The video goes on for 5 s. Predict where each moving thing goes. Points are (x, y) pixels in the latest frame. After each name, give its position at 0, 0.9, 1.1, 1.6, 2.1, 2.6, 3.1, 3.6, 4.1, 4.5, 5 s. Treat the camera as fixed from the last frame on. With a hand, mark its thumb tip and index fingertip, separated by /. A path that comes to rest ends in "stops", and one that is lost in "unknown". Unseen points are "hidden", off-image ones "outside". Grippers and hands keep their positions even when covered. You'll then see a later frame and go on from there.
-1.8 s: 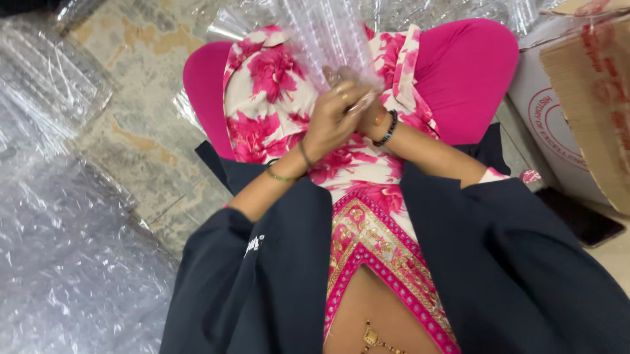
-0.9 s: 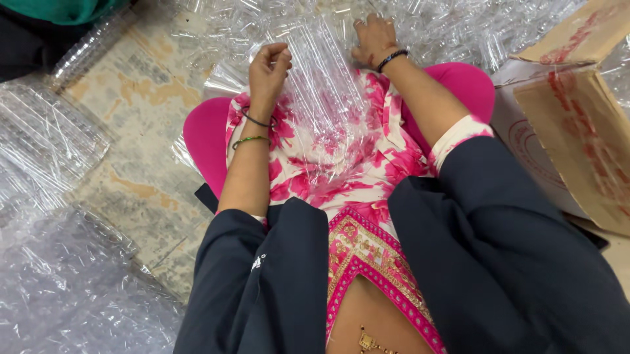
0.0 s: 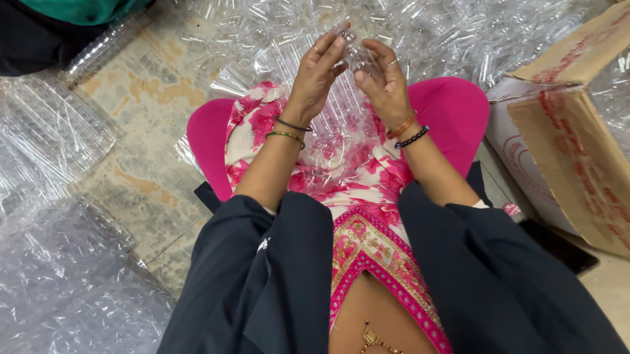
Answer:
stack of clear plastic tubes: (354, 54) (373, 26) (333, 41) (345, 71) (386, 30) (330, 57) (347, 73) (385, 20) (326, 52) (319, 53) (274, 50)
left hand: (341, 43)/(348, 28) (324, 59)/(324, 20) (322, 56)/(303, 24) (324, 47)/(350, 36) (279, 40)/(298, 14) (308, 58)/(313, 30) (336, 52)/(358, 42) (326, 64)/(325, 22) (307, 40)/(324, 21) (329, 78)/(310, 14) (292, 39)/(281, 22)
right hand: (356, 75)/(366, 41) (397, 11)/outside (333, 59)/(346, 22) (369, 57)/(335, 58) (387, 35)/(393, 5) (324, 79)/(339, 39) (370, 53)/(343, 42) (413, 1)/outside (346, 64)/(328, 45) (345, 68)/(340, 50) (347, 30)/(353, 18)

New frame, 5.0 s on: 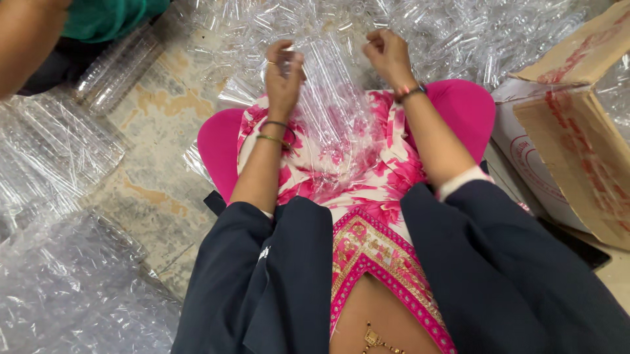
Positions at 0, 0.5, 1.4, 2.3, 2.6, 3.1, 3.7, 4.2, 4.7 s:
stack of clear plastic tubes: (286, 65) (306, 74) (348, 99) (308, 61) (312, 67) (336, 98) (294, 54) (295, 59) (307, 61)
left hand: (303, 54)/(292, 38) (310, 52)/(315, 48) (362, 121)/(355, 62) (323, 58)/(310, 43) (330, 63)/(321, 49) (357, 116)/(359, 77) (311, 46)/(299, 36) (309, 54)/(296, 39) (329, 70)/(310, 35)
right hand: (356, 43)/(361, 31) (349, 40)/(371, 2) (360, 98)/(363, 72) (349, 35)/(344, 25) (366, 46)/(344, 42) (330, 86)/(347, 79) (343, 26)/(360, 8) (326, 72)/(331, 50) (353, 36)/(356, 20)

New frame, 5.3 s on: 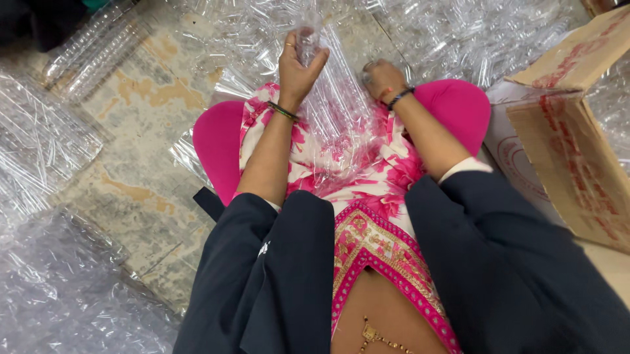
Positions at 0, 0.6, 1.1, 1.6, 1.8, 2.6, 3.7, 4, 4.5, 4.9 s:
stack of clear plastic tubes: (307, 44) (307, 44) (310, 50) (344, 74) (313, 43) (308, 38) (326, 48) (326, 52) (314, 32) (337, 40)
left hand: (328, 45)/(312, 27) (327, 54)/(314, 35) (330, 63)/(318, 37) (350, 96)/(345, 54) (332, 50)/(316, 26) (327, 51)/(316, 37) (335, 62)/(320, 35) (341, 65)/(327, 41) (330, 52)/(317, 39) (351, 73)/(343, 51)
right hand: (360, 73)/(359, 60) (351, 53)/(341, 54) (355, 61)/(337, 72) (358, 62)/(354, 43) outside (332, 62)/(342, 39) (369, 20)/(365, 3) outside/(375, 9) (373, 50)/(370, 41) (374, 80)/(394, 51)

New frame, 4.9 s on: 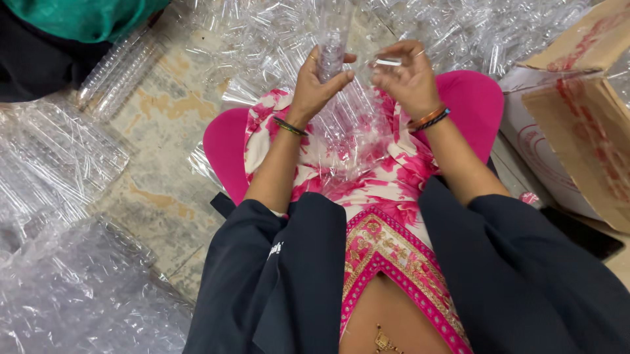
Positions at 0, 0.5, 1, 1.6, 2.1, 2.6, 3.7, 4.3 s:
stack of clear plastic tubes: (333, 41) (321, 48) (334, 96) (278, 24) (322, 48) (329, 85) (357, 124) (372, 115)
left hand: (350, 73)/(341, 52) (340, 81)/(329, 65) (335, 121)/(316, 96) (269, 39)/(295, 29) (343, 84)/(334, 58) (345, 117)/(327, 97) (325, 162)/(310, 146) (342, 162)/(319, 141)
right hand: (373, 78)/(390, 47) (365, 113)/(375, 89) (377, 85)/(373, 44) (379, 31)/(369, 9) (362, 95)/(362, 89) (434, 82)/(452, 58) (383, 111)/(417, 69) (374, 125)/(445, 78)

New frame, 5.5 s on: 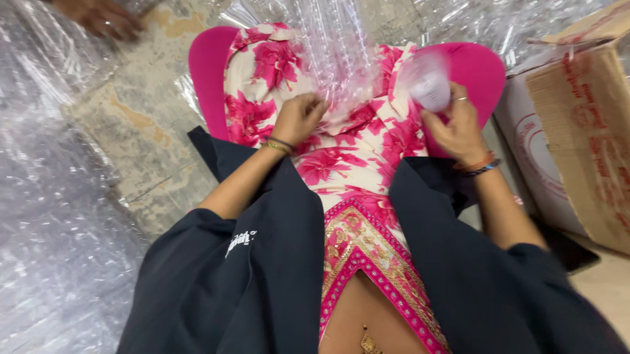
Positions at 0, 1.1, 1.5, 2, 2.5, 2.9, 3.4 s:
clear plastic bag of tube stacks: (335, 54) (326, 49) (335, 49) outside outside (377, 93) (393, 69)
left hand: (329, 104)/(325, 104) (346, 133)/(346, 124) (300, 133)/(298, 117) outside outside (314, 107)/outside (359, 35)/(362, 32)
right hand: (425, 111)/(440, 85) (323, 118)/(319, 87) (387, 122)/(388, 114) unknown

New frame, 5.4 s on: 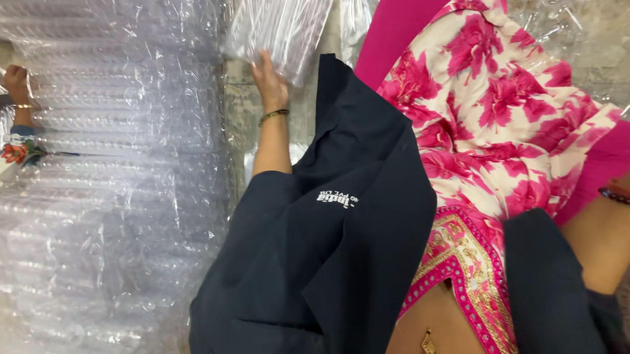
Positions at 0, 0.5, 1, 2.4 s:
left hand: (261, 40)/(257, 37) (294, 67)/(256, 54) (527, 35)/(540, 15) (592, 131)/(547, 118)

